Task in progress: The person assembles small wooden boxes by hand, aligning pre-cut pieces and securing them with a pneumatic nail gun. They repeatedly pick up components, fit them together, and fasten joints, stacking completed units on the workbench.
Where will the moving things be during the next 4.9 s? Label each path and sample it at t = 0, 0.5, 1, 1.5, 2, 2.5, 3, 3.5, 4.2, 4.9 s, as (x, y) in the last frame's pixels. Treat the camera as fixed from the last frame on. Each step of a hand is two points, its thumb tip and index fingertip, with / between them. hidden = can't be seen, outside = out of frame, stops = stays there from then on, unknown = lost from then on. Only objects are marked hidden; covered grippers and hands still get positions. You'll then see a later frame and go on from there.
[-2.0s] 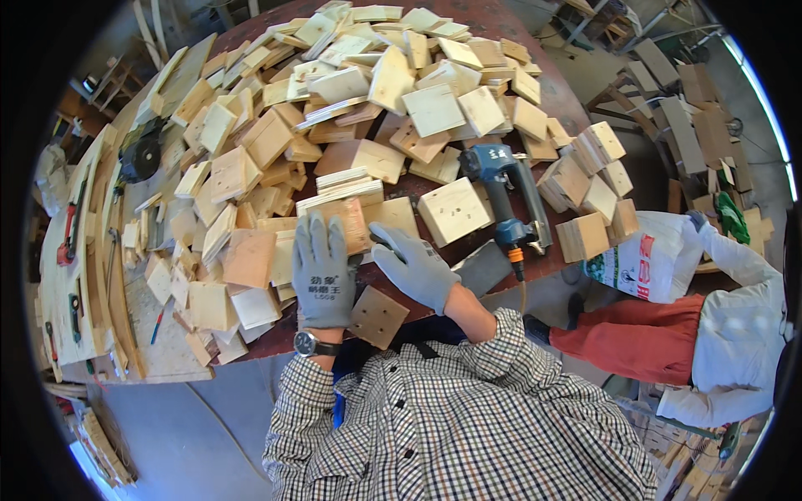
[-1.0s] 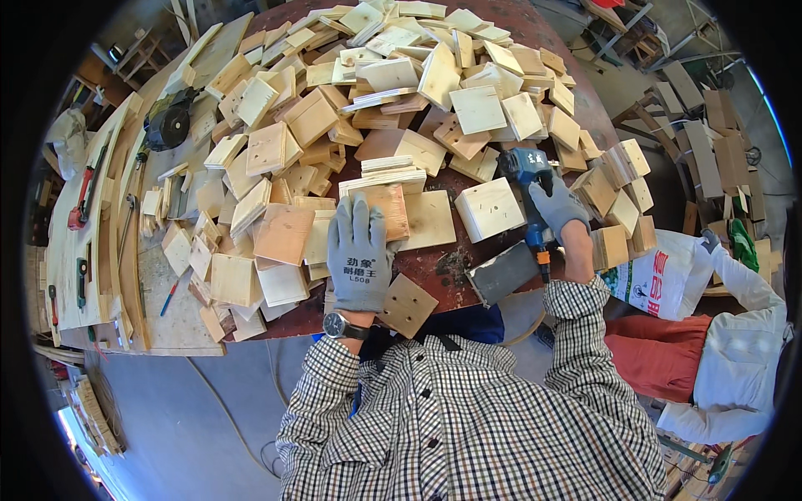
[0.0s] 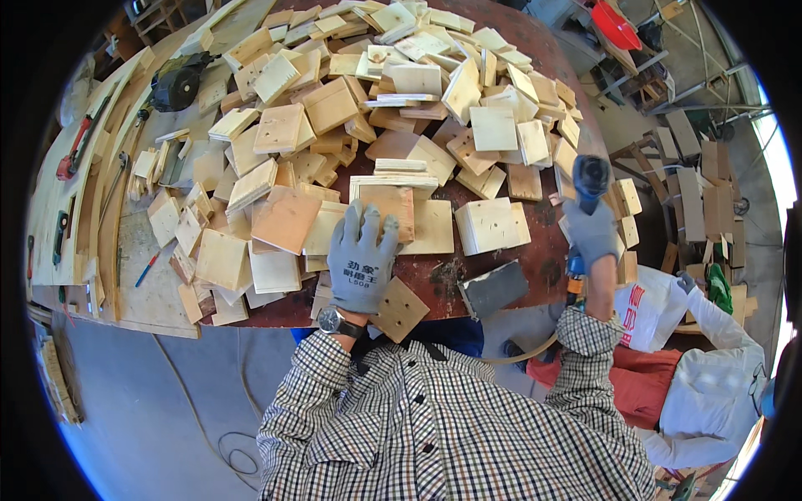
blue pneumatic nail gun: (586, 207) (567, 222) (554, 213) (532, 198) (538, 217) stops
stack of plywood squares: (385, 214) (379, 214) (378, 212) (290, 344) (350, 297) (351, 300) (285, 219) (278, 216) stops
orange-brown plywood square: hidden hidden hidden hidden (372, 295) (385, 288) (390, 224) (380, 223) (376, 218) (371, 214)
left hand: (393, 246)/(389, 217) (370, 247)/(379, 190) (356, 248)/(364, 192) (242, 369)/(277, 311) (368, 341)/(332, 289) (383, 343)/(347, 292) (273, 254)/(296, 187) (270, 256)/(288, 171) (375, 270)/(388, 239) (364, 247)/(376, 227)
right hand: (565, 202)/(568, 205) (553, 216)/(557, 216) (546, 212)/(552, 208) (519, 203)/(550, 190) (416, 332)/(438, 232) (376, 333)/(386, 278) (416, 233)/(419, 227) (382, 257)/(408, 220) (384, 251)/(405, 225) (384, 251)/(399, 221)

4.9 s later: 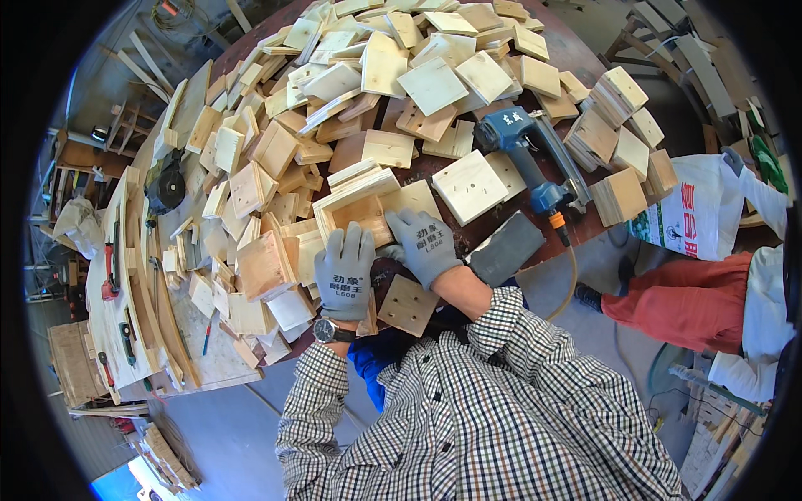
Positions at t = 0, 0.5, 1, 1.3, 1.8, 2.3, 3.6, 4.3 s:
blue pneumatic nail gun: (531, 160) (531, 160) (530, 147) (572, 131) (420, 196) (413, 207) (409, 199) (397, 230)
orange-brown plywood square: (360, 222) (364, 222) (369, 224) (375, 222) (377, 219) (374, 223) stops
left hand: (365, 255)/(367, 233) (366, 252)/(366, 235) (378, 250)/(371, 231) (382, 253)/(378, 235) (384, 251)/(381, 233) (384, 249)/(382, 240) (383, 244)/(381, 234) (394, 249)/(407, 251)
right hand: (388, 249)/(391, 217) (503, 152)/(523, 133) (518, 153)/(541, 146) (541, 135)/(555, 140) (403, 221)/(406, 211) (393, 224)/(405, 230) (391, 214)/(405, 218) (379, 255)/(395, 255)

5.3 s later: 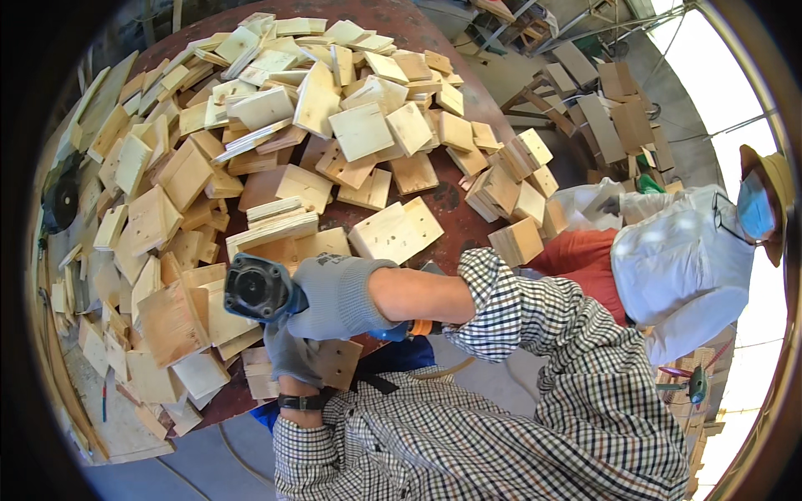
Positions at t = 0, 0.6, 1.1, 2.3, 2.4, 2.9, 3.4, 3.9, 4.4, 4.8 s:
blue pneumatic nail gun: (294, 298) (377, 301) (512, 236) (448, 220) (448, 221) (456, 228) stops
stack of plywood squares: (173, 322) (173, 322) (173, 322) (269, 269) (269, 270) (149, 315) (177, 327) (169, 330) stops
left hand: (289, 312)/(291, 302) (292, 300)/(292, 300) (176, 369)/(128, 309) (273, 301)/(276, 229) (272, 300)/(274, 229) (173, 349)/(125, 286) (193, 357)/(150, 289) (276, 307)/(263, 264) (270, 304)/(269, 268) (270, 302)/(270, 267)
right hand: (293, 325)/(311, 314) (368, 330)/(367, 315) (489, 246)/(491, 230) (438, 230)/(463, 205) (440, 231)/(465, 206) (290, 308)/(302, 250) (282, 298)/(297, 241) (307, 298)/(316, 260) (288, 294)/(298, 265) (292, 293)/(299, 261)

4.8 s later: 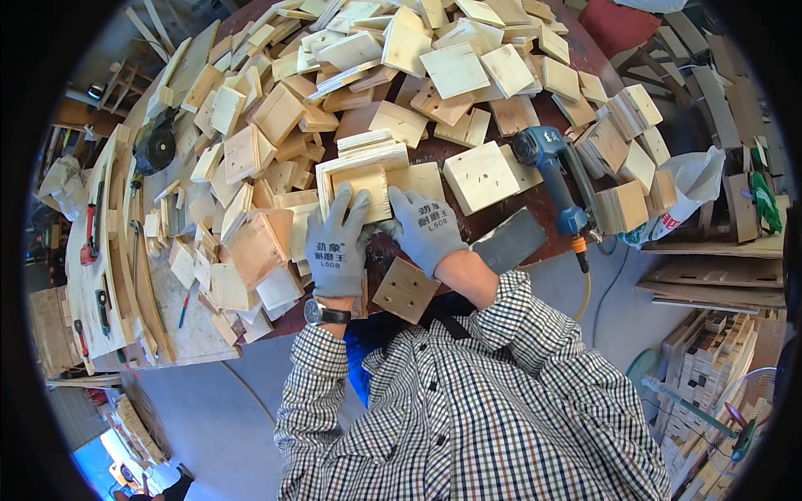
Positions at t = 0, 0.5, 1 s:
left hand: (360, 228)/(363, 194) (371, 242)/(370, 204) (374, 241)/(371, 203)
right hand: (384, 222)/(395, 192) (396, 226)/(400, 193) (405, 214)/(409, 188)

